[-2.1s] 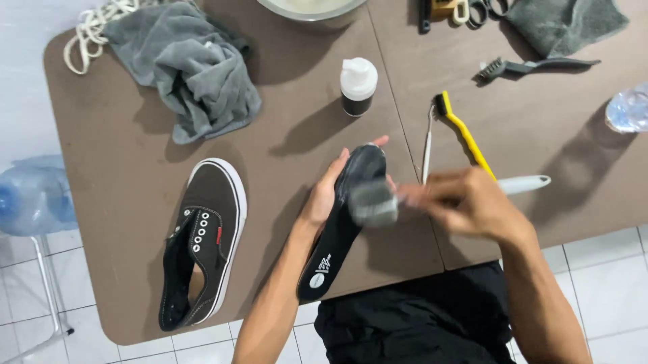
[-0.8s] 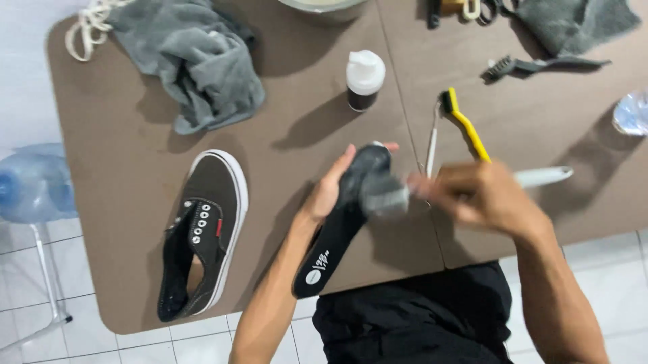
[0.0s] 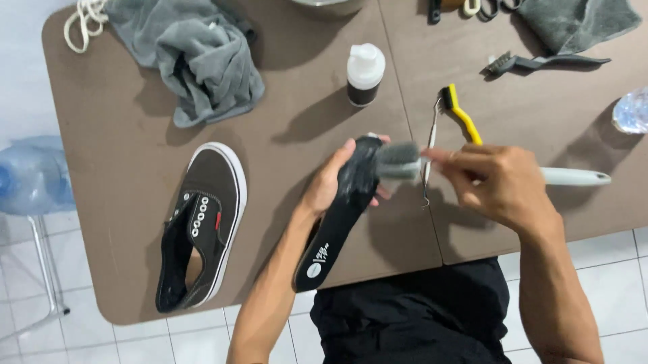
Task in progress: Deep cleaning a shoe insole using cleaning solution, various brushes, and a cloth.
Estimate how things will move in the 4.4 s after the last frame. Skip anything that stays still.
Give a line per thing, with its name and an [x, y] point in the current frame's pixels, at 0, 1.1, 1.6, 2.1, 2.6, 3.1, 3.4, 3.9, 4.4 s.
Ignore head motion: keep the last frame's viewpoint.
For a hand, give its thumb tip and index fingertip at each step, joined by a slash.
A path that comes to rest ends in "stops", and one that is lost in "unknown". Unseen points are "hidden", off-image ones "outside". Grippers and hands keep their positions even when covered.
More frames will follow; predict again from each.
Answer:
long-handled gray sponge brush: [486, 171] [457, 192] [433, 185] [425, 185] [457, 181] [456, 184] [457, 179] [462, 168] [449, 166]
left hand: [353, 144]/[390, 146] [350, 145]/[386, 141] [335, 139]/[377, 133] [330, 138]/[372, 122] [335, 134]/[372, 124] [337, 137]/[377, 135] [342, 140]/[381, 136] [339, 140]/[377, 136] [336, 138]/[370, 123]
right hand: [423, 183]/[436, 189] [418, 207]/[425, 205] [410, 187]/[410, 194] [397, 185]/[390, 190] [422, 179]/[398, 164] [425, 190]/[409, 190] [416, 187]/[400, 177] [422, 178]/[407, 166] [413, 176]/[407, 175]

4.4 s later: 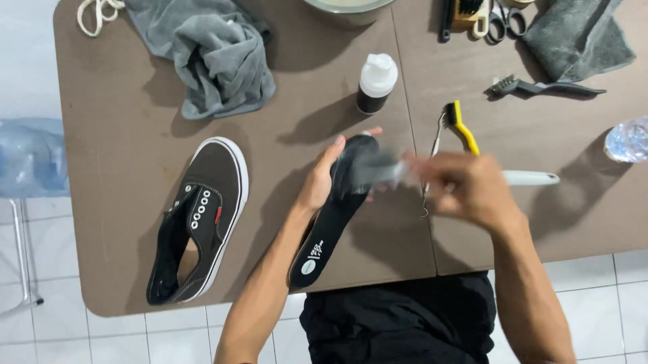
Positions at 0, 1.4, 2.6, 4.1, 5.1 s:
long-handled gray sponge brush: [454, 175] [455, 185] [424, 188] [443, 161] [468, 173]
right hand: [417, 182]/[412, 181] [418, 186]/[416, 190] [400, 180]/[387, 176] [405, 165]/[392, 153] [422, 182]/[412, 179]

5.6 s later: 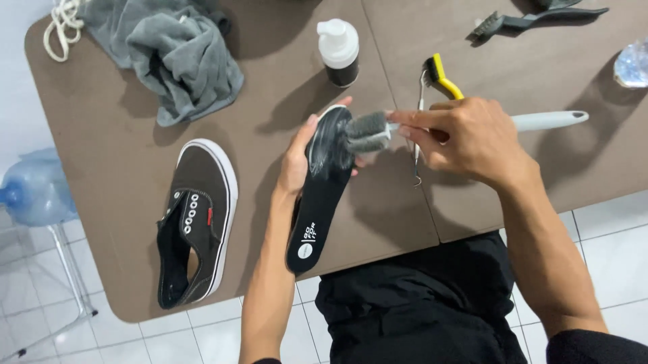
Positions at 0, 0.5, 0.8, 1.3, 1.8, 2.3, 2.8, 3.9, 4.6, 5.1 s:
long-handled gray sponge brush: [464, 125] [440, 124] [449, 128] [455, 131] [423, 154] [468, 153] [465, 101] [418, 15] outside outside
plush gray towel: [174, 55] [174, 55] [174, 55] [174, 55] [174, 55] [157, 16] [214, 64] [235, 70] [236, 75] [232, 72]
left hand: [317, 119]/[349, 100] [315, 121]/[347, 100] [310, 114]/[336, 91] [238, 111]/[232, 88] [222, 83]/[189, 74] [182, 30]/[178, 58] [300, 108]/[284, 113] [308, 124]/[294, 85] [324, 129]/[314, 106] [315, 130]/[316, 111]
right hand: [404, 148]/[404, 146] [390, 140]/[386, 141] [402, 128]/[390, 117] [417, 125]/[407, 98] [393, 152]/[375, 127] [436, 142]/[426, 122] [461, 110]/[456, 75] [415, 36]/[434, 0] outside [341, 120]/[334, 113]

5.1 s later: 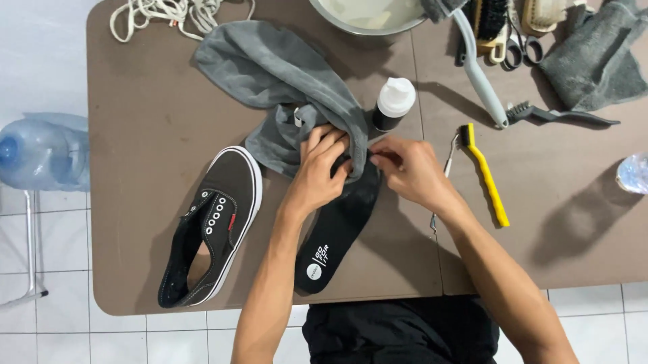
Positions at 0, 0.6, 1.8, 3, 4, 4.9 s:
black shoe insole: [341, 222] [336, 227] [355, 209] [367, 187] [379, 182] [370, 199]
plush gray towel: [289, 96] [284, 107] [304, 106] [292, 106] [260, 125] [316, 117]
left hand: [350, 163]/[355, 147] [331, 157]/[337, 149] [327, 163]/[330, 140] [296, 127]/[296, 113] [168, 165]/[186, 146] [344, 152]/[342, 139]
right hand: [376, 160]/[372, 153] [362, 160]/[357, 156] [352, 188]/[373, 197] [367, 182]/[371, 176] [384, 171]/[369, 152] [362, 179]/[363, 191]

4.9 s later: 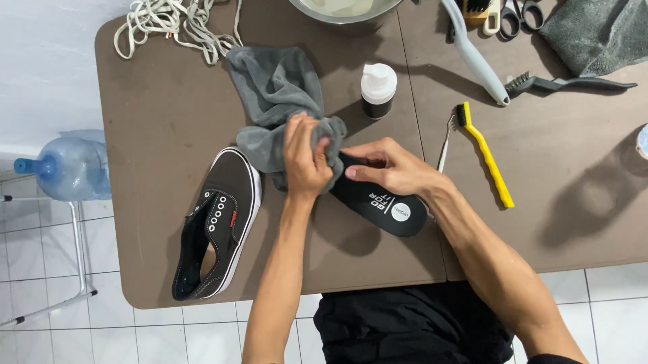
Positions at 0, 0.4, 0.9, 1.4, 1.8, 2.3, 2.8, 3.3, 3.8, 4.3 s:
black shoe insole: [359, 188] [364, 216] [351, 172] [343, 236] [360, 171] [349, 170] [346, 185] [359, 190] [365, 186] [318, 207]
plush gray towel: [283, 111] [266, 99] [290, 101] [288, 116] [271, 130] [294, 117] [293, 119] [300, 111] [282, 124] [301, 116]
left hand: [329, 143]/[330, 130] [244, 104]/[260, 115] [309, 141]/[310, 105] [314, 114]/[321, 115] [255, 121]/[279, 106] [328, 143]/[297, 113] [298, 99]/[302, 77] [342, 118]/[319, 101] [237, 117]/[259, 113] [265, 129]/[262, 113]
right hand: [351, 168]/[353, 181] [378, 213]/[359, 212] [348, 160]/[338, 135] [334, 215]/[312, 204] [367, 166]/[349, 146] [353, 183]/[329, 167] [361, 195]/[349, 199] [353, 178]/[336, 168] [366, 188]/[355, 173] [309, 240]/[290, 170]

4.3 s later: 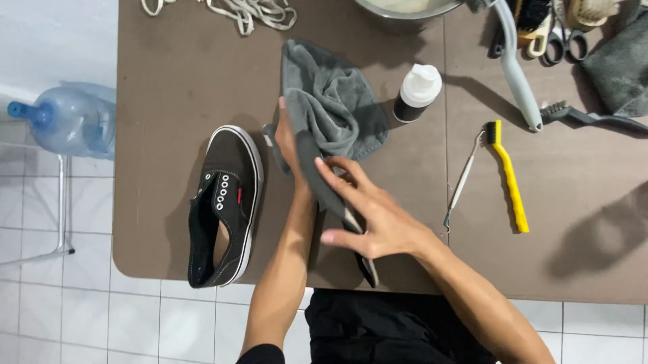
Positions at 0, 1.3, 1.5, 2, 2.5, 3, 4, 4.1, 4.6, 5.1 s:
black shoe insole: [334, 202] [341, 172] [343, 168] [338, 164] [333, 157] [348, 147] stops
plush gray towel: [329, 106] [338, 96] [338, 90] [338, 94] stops
black and white foam pump bottle: [417, 93] [417, 93] [417, 93] [417, 93] [417, 93] [417, 93] [445, 97] [463, 123] [435, 195] [434, 193]
left hand: [289, 113]/[288, 97] [299, 103]/[319, 95] [307, 105]/[325, 98] [304, 101]/[316, 96] [282, 101]/[301, 99] [288, 104]/[260, 72] [343, 111]/[332, 89] [344, 109]/[333, 89] [381, 123]/[340, 86] [380, 123]/[340, 85]
right hand: [325, 236]/[317, 160] [351, 191]/[350, 160] [359, 180]/[356, 155] [366, 176]/[358, 153] [356, 203]/[354, 156] [381, 179]/[380, 147] [419, 105]/[466, 53] [437, 138]/[474, 87] [423, 213]/[416, 170] [426, 211]/[419, 169]

